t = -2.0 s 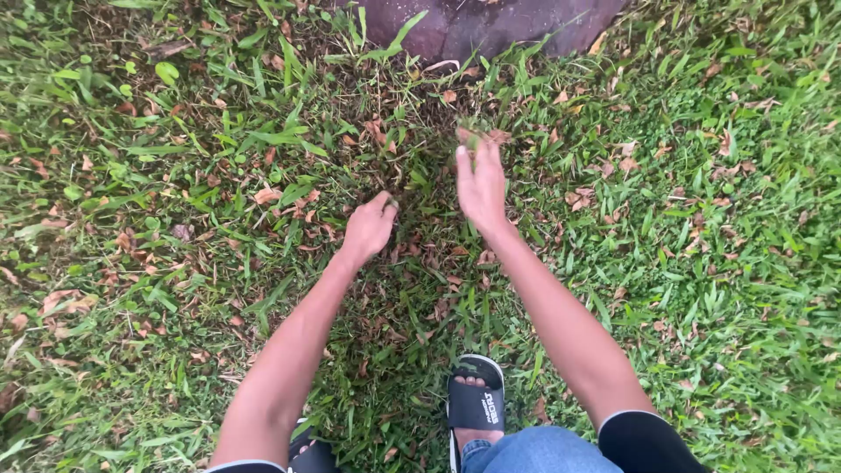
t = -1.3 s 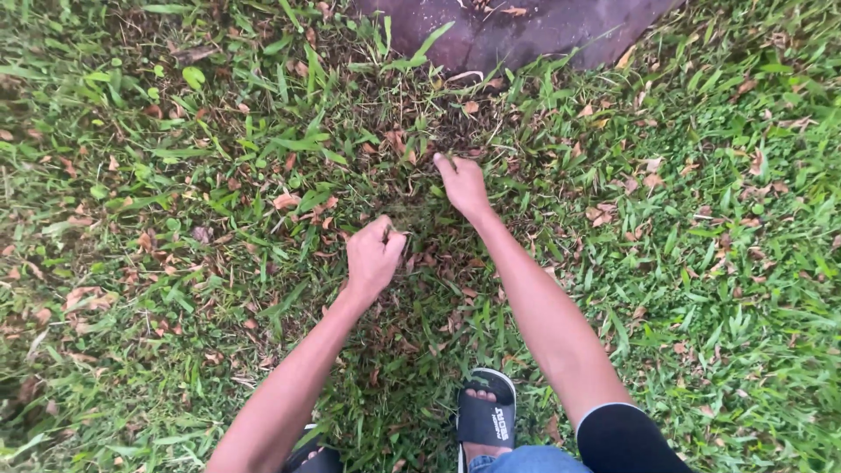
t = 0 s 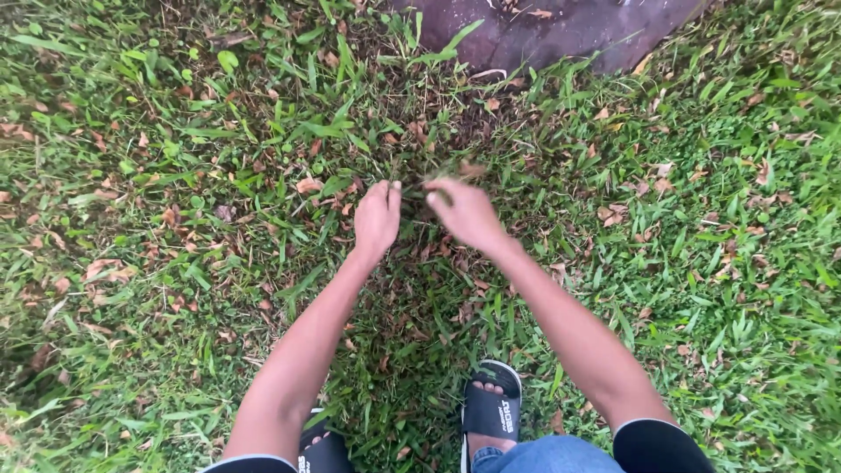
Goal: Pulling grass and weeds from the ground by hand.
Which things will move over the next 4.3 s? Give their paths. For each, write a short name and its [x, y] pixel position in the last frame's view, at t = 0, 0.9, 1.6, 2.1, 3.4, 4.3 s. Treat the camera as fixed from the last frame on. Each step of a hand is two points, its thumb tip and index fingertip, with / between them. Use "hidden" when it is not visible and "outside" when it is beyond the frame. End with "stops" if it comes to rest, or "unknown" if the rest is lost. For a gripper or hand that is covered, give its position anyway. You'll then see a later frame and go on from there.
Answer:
left hand: [398, 186]/[391, 198] [388, 182]/[383, 195] [333, 139]/[322, 121] [334, 151]/[333, 150] [355, 211]/[342, 201] [383, 210]/[374, 215]
right hand: [431, 189]/[431, 190] [429, 178]/[437, 179] [360, 181]/[365, 195] [376, 200]/[387, 207] [381, 208]/[388, 216] [398, 213]/[390, 198]

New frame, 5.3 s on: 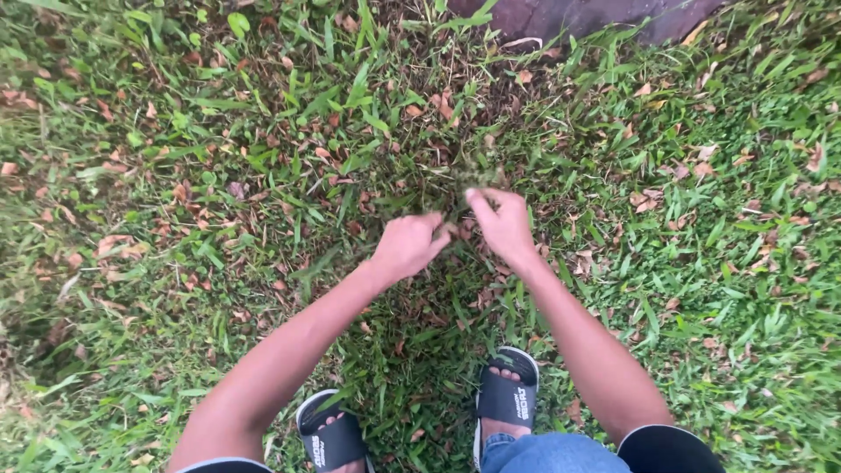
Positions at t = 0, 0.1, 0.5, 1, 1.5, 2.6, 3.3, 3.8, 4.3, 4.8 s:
left hand: [447, 232]/[435, 230] [442, 210]/[435, 189] [459, 240]/[445, 221] [480, 205]/[465, 204] [489, 205]/[483, 195] [507, 210]/[507, 186] [494, 218]/[499, 198] [518, 183]/[503, 184] [467, 135]/[481, 158] [509, 223]/[504, 223]
right hand: [474, 188]/[470, 198] [458, 211]/[453, 221] [491, 187]/[491, 179] [491, 198]/[499, 204] [572, 166]/[576, 165] [555, 197]/[566, 164] [545, 227]/[549, 242] [521, 259]/[512, 256] [585, 240]/[577, 248] [555, 219]/[545, 218]

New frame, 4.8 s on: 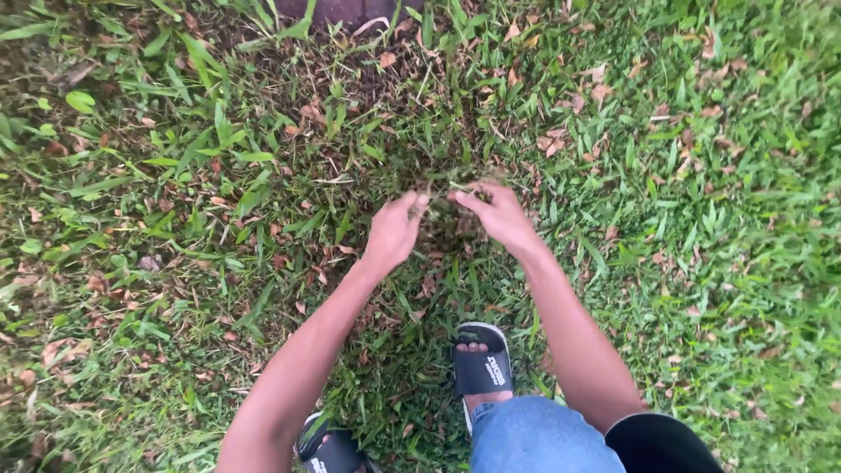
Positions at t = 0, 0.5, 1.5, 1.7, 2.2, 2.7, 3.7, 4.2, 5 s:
clump of pulled grass and weeds: hidden hidden hidden hidden hidden hidden [368, 165] [370, 161] [342, 251]
left hand: [423, 211]/[420, 211] [337, 143]/[347, 156] [368, 223]/[371, 229] [355, 186]/[348, 186] [388, 220]/[379, 219] [368, 182]/[368, 157] [353, 183]/[350, 164] [377, 210]/[371, 184] [383, 206]/[377, 179]
right hand: [460, 194]/[455, 195] [400, 244]/[406, 209] [424, 214]/[415, 208] [399, 220]/[412, 230] [411, 179]/[412, 173] [402, 257]/[408, 260] [373, 189]/[380, 178] [371, 179]/[378, 176] [344, 273]/[340, 260]

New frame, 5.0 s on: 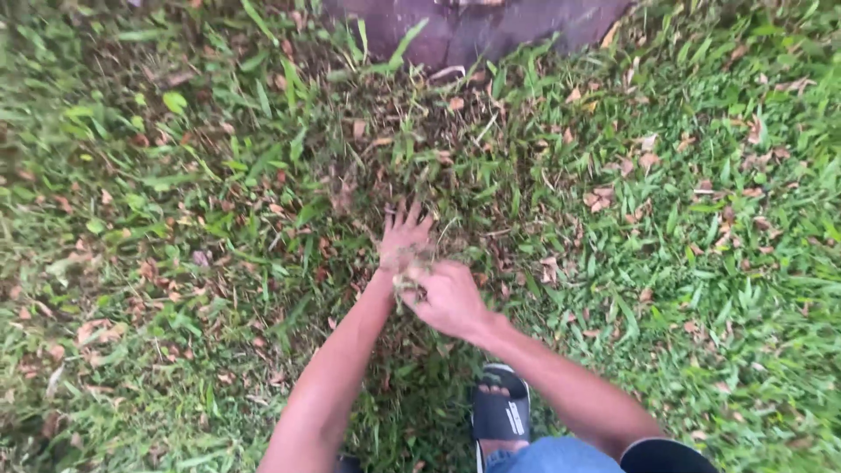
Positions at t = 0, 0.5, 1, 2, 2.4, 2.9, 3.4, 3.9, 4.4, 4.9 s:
clump of pulled grass and weeds: [410, 269] [387, 245] [325, 205] [243, 255] [255, 265] [232, 313] [190, 444] outside stops
left hand: [430, 233]/[428, 207] [345, 246]/[344, 242] [257, 201]/[266, 208] [230, 271]/[235, 271] [240, 280]/[259, 275] [224, 339]/[246, 319] [164, 453]/[169, 449] outside [176, 434]/[145, 414] [156, 362]/[131, 353]
right hand: [406, 291]/[403, 278] [407, 278]/[410, 265] [379, 231]/[376, 216] [256, 281]/[244, 215] [280, 274]/[289, 261] [249, 382]/[231, 329] [246, 452]/[208, 427] [247, 401]/[211, 361] [262, 352]/[241, 334] [267, 284]/[278, 270]

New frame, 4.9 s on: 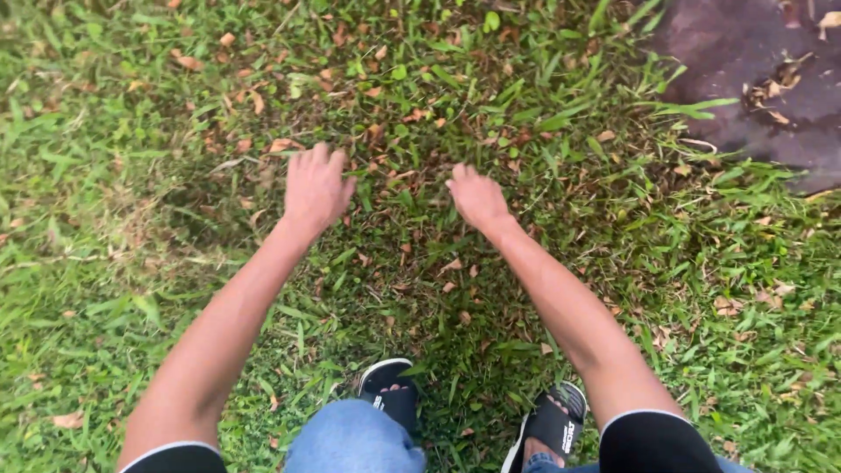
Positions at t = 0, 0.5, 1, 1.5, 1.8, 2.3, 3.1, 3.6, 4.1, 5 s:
left hand: [351, 178]/[339, 158] [402, 153]/[398, 141] [473, 167]/[466, 158] [491, 170]/[480, 170] [545, 159]/[527, 161] [546, 184]/[535, 194] [537, 144]/[528, 146] [567, 194]/[568, 158] [603, 86]/[609, 39] [660, 134]/[677, 141]
right hand: [450, 182]/[461, 177] [526, 205]/[536, 210] [492, 210]/[499, 182] [517, 227]/[527, 226] [512, 250]/[524, 255] [564, 189]/[571, 184] [625, 156]/[618, 182] [766, 92]/[747, 115] [641, 191]/[642, 192] [664, 181]/[660, 185]

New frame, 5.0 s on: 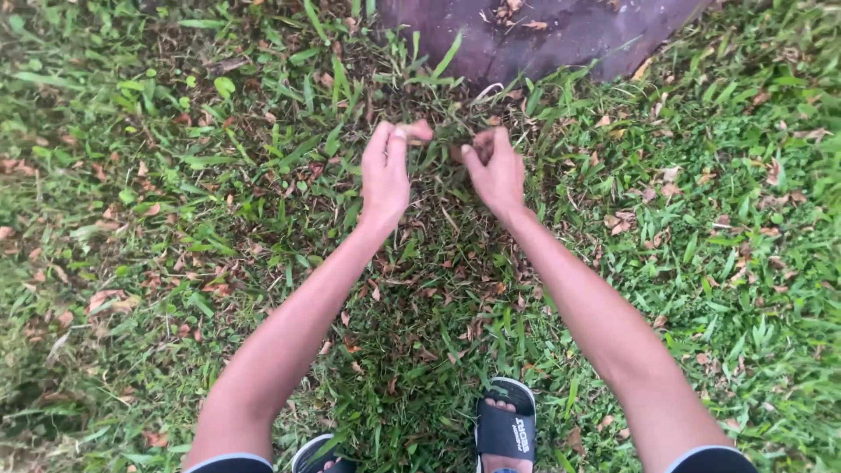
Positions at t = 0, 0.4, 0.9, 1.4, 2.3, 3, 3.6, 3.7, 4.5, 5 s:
left hand: [401, 132]/[421, 130] [410, 154]/[419, 167] [433, 204]/[427, 176] [441, 226]/[433, 210] [430, 199]/[414, 212] [462, 260]/[448, 266] [438, 261]/[432, 250] [438, 267]/[430, 265] [346, 163]/[346, 179] [305, 150]/[315, 167]
right hand: [470, 149]/[473, 153] [468, 152]/[477, 163] [445, 241]/[452, 240] [456, 243]/[459, 256] [483, 232]/[487, 233] [482, 224]/[495, 221] [453, 285]/[462, 268] [456, 282]/[462, 277] [427, 227]/[433, 224] [434, 263]/[438, 259]

